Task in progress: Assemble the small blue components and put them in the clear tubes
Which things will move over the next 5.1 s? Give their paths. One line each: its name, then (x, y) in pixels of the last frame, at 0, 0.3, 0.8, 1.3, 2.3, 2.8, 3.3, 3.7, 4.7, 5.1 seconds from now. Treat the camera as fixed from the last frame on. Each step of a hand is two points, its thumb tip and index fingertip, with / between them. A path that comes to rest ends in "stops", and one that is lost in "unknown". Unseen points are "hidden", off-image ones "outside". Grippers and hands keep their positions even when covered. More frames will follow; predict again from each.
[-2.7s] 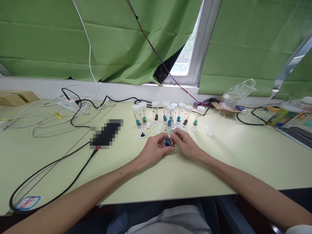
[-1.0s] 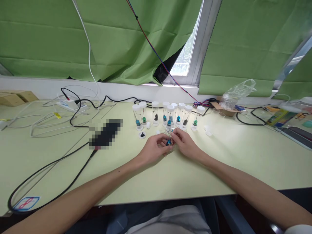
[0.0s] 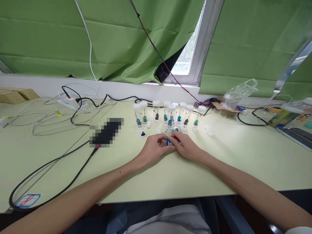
right hand: (170, 137)/(173, 143) (170, 137)/(173, 143) (169, 137)/(173, 143) (170, 137)/(173, 143) (174, 132)/(176, 137) (176, 134)/(174, 135) (174, 138)/(172, 137) (174, 138)/(173, 140) stops

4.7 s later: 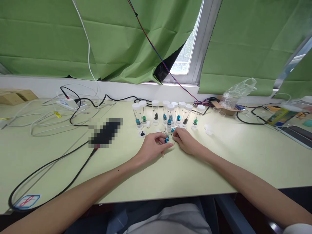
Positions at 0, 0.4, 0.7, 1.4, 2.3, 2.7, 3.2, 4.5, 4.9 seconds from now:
right hand: (175, 137)/(175, 139) (174, 137)/(174, 139) (173, 139)/(172, 141) (173, 138)/(174, 141) (174, 135)/(174, 137) (175, 132)/(173, 135) (178, 127)/(179, 126) (176, 130)/(178, 128) (176, 130)/(178, 129)

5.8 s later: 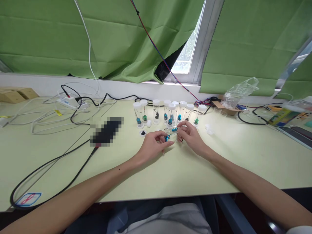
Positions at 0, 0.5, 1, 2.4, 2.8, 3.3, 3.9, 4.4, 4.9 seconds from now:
right hand: (177, 130)/(179, 128) (177, 130)/(179, 128) (177, 130)/(179, 129) (177, 136)/(175, 134) (176, 136)/(174, 135) (173, 134)/(172, 134) (172, 135)/(170, 138) (173, 137)/(173, 138) (172, 138)/(173, 141)

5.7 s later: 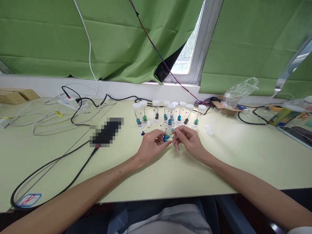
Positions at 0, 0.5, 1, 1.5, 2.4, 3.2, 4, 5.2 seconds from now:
right hand: (177, 132)/(174, 136) (177, 132)/(169, 137) (174, 136)/(167, 141) (172, 139)/(164, 141) (170, 142)/(166, 139) (170, 141)/(168, 142) (174, 136)/(170, 140) (172, 139)/(164, 139)

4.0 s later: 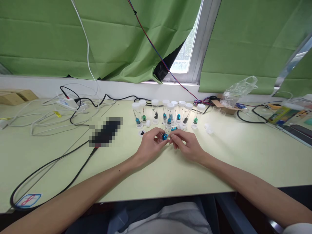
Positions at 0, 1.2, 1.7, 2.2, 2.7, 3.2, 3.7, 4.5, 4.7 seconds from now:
right hand: (173, 136)/(169, 139) (171, 138)/(163, 138) (171, 140)/(164, 137) (169, 141)/(166, 139) (171, 137)/(169, 140) (173, 135)/(170, 136) (176, 134)/(171, 134) (172, 135)/(166, 136) (171, 137)/(165, 138)

